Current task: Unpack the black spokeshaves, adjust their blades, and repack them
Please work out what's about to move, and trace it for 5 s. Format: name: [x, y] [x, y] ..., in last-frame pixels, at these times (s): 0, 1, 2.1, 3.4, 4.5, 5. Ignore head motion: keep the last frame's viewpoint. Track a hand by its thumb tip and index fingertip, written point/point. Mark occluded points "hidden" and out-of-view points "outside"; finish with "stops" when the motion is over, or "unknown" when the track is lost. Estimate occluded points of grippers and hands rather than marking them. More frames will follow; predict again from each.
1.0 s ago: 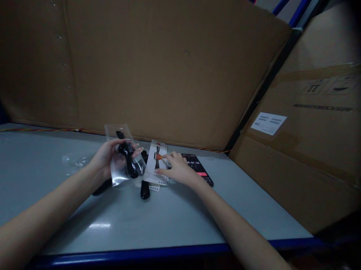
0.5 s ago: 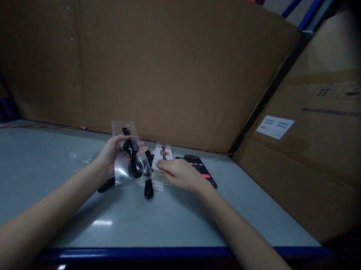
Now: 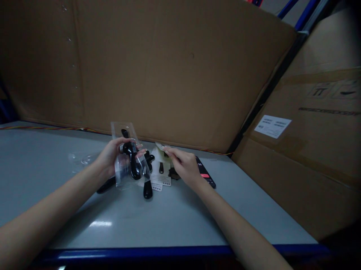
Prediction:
black spokeshave in clear blister: [130, 151] [139, 164] [140, 189] [141, 191] [123, 206] hidden
yellow-backed packaging card: [162, 152] [131, 137] [198, 132] [187, 139] [156, 169] [133, 188]
left hand: [134, 144]/[138, 141] [147, 148]/[150, 146] [158, 178]/[163, 178] [158, 179]/[164, 179] [157, 156]/[165, 174] [156, 160]/[158, 177]
right hand: [171, 155]/[163, 151] [171, 152]/[174, 146] [189, 142]/[192, 138] [183, 150]/[181, 145] [186, 140]/[184, 140] [167, 154]/[166, 144]

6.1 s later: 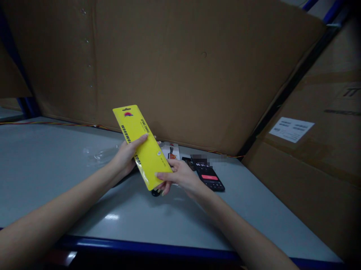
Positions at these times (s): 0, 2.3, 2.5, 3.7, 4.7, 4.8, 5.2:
yellow-backed packaging card: [142, 147] [80, 153] stops
black spokeshave: [138, 166] [138, 166] [138, 166] [139, 156] [155, 162] stops
silver spokeshave blade: hidden hidden hidden [192, 162] [164, 151] [160, 155] [158, 158]
right hand: [157, 178]/[155, 170] [179, 148]/[176, 151] [179, 147]/[176, 151] [189, 169]/[189, 160] [172, 155]/[165, 150] [167, 161]/[160, 153] [164, 168]/[155, 155]

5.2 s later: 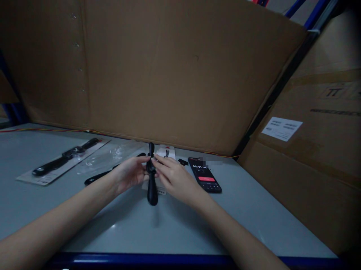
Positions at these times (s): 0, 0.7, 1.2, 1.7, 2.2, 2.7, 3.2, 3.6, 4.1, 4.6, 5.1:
black spokeshave: [152, 170] [146, 167] [144, 165] [145, 166] [144, 166] [144, 167] [144, 167] [151, 171] [156, 178] [153, 175] [152, 175]
small black cap iron: hidden hidden hidden [180, 169] [179, 166] [178, 167] [178, 163] [171, 159] [158, 169] [156, 171] [157, 172]
white printed packaging card: [166, 156] [166, 156] [166, 156] [166, 156] [166, 156] [166, 156] [164, 164] [162, 161] stops
left hand: [152, 160]/[157, 159] [151, 163]/[155, 158] [151, 161]/[153, 157] [150, 161]/[154, 158] [150, 161]/[153, 157] [150, 161]/[153, 159] [149, 162]/[152, 159] [154, 162]/[159, 162] [159, 169]/[165, 168] [159, 170]/[163, 164] [157, 168]/[161, 162]
right hand: [160, 173]/[150, 160] [174, 156]/[171, 153] [182, 175]/[183, 169] [179, 171]/[176, 171] [178, 169]/[178, 168] [174, 172]/[178, 165] [175, 170]/[179, 162] [170, 161]/[173, 155] [154, 173]/[159, 164] [161, 168]/[161, 165] [158, 171]/[157, 166]

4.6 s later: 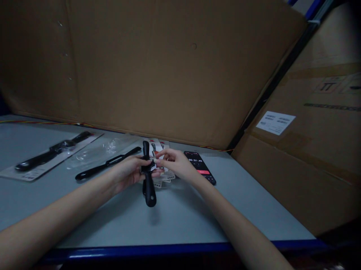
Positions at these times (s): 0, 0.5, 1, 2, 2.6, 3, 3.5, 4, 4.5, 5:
black spokeshave: [148, 170] [147, 169] [147, 170] [142, 164] [143, 165] [147, 169] [149, 173] stops
small black cap iron: [151, 165] [152, 166] [150, 165] [144, 160] [145, 161] [149, 165] [151, 169] hidden hidden hidden
small metal screw: hidden hidden hidden [179, 160] [176, 157] [169, 155] [151, 163] hidden hidden hidden
left hand: [153, 164]/[158, 158] [152, 162]/[156, 156] [152, 163]/[157, 156] [147, 158]/[148, 154] [149, 159]/[150, 156] [151, 161]/[155, 161] [152, 164]/[159, 163] stops
right hand: [156, 161]/[156, 159] [153, 165]/[152, 160] [153, 171]/[152, 160] [181, 163]/[184, 160] [177, 160]/[177, 157] [170, 155]/[169, 150] [154, 164]/[152, 165] [151, 166]/[149, 165] [153, 166]/[152, 166] [155, 165]/[154, 165]

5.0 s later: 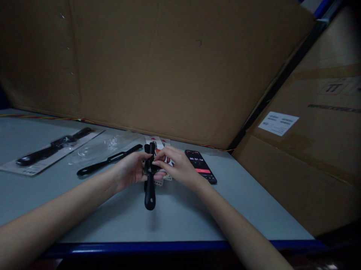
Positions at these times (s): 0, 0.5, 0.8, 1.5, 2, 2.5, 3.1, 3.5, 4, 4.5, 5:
left hand: [154, 158]/[161, 160] [153, 156]/[160, 158] [154, 156]/[161, 159] [155, 158]/[163, 160] [156, 158]/[163, 159] [154, 160]/[162, 161] [154, 156]/[160, 155] [154, 157]/[161, 157] [153, 156]/[161, 157] [156, 168]/[162, 161] [158, 172]/[163, 162]

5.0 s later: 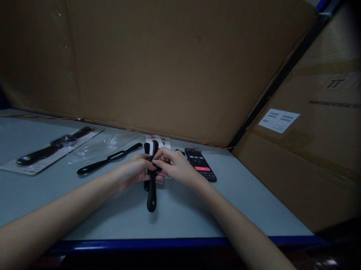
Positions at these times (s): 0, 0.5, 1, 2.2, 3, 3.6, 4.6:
left hand: [159, 171]/[164, 160] [160, 170]/[164, 159] [159, 169]/[163, 158] [160, 172]/[162, 160] [160, 174]/[162, 160] [161, 181]/[166, 167] [158, 176]/[163, 162]
right hand: [155, 163]/[154, 163] [155, 163]/[158, 161] [157, 156]/[156, 161] [156, 160]/[159, 170] [160, 159]/[156, 163] [157, 166]/[162, 170] [157, 166]/[155, 159]

